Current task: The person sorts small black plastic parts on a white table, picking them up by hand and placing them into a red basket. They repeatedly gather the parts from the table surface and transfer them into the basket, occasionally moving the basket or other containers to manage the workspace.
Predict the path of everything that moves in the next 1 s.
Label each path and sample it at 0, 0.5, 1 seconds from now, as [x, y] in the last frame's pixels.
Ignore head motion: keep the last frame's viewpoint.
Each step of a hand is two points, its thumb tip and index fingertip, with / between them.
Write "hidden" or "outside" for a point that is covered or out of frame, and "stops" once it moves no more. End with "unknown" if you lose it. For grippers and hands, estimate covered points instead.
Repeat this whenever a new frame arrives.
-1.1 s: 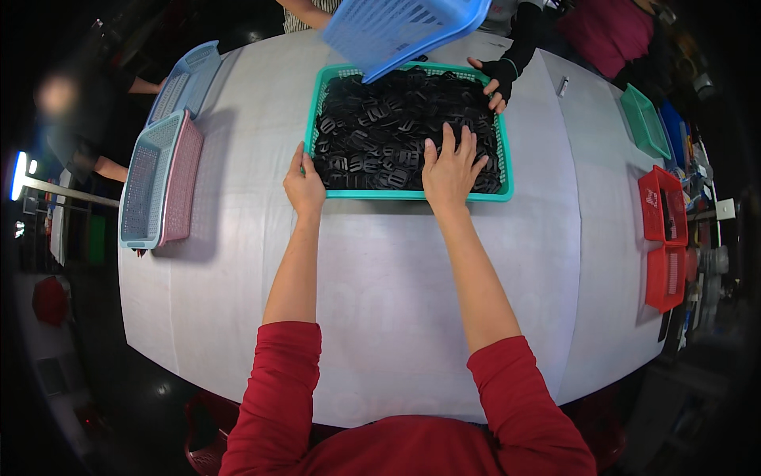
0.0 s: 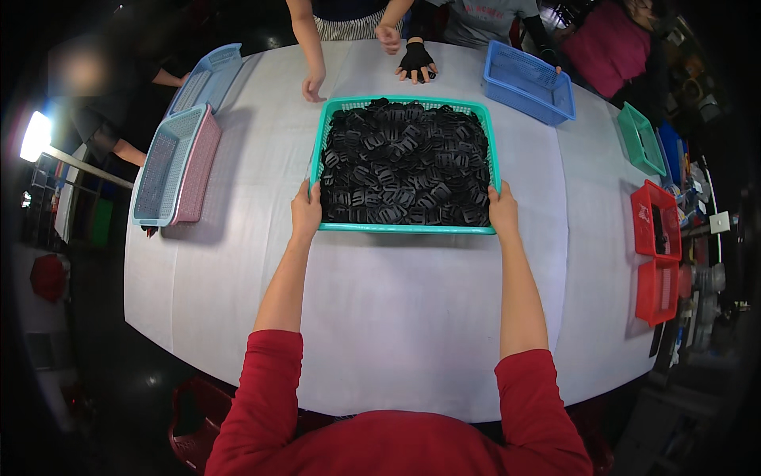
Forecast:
left hand: [317, 183]/[314, 179] [312, 182]/[311, 176] [308, 167]/[307, 151]
right hand: [492, 187]/[497, 182] [497, 219]/[507, 209] [500, 219]/[514, 205]

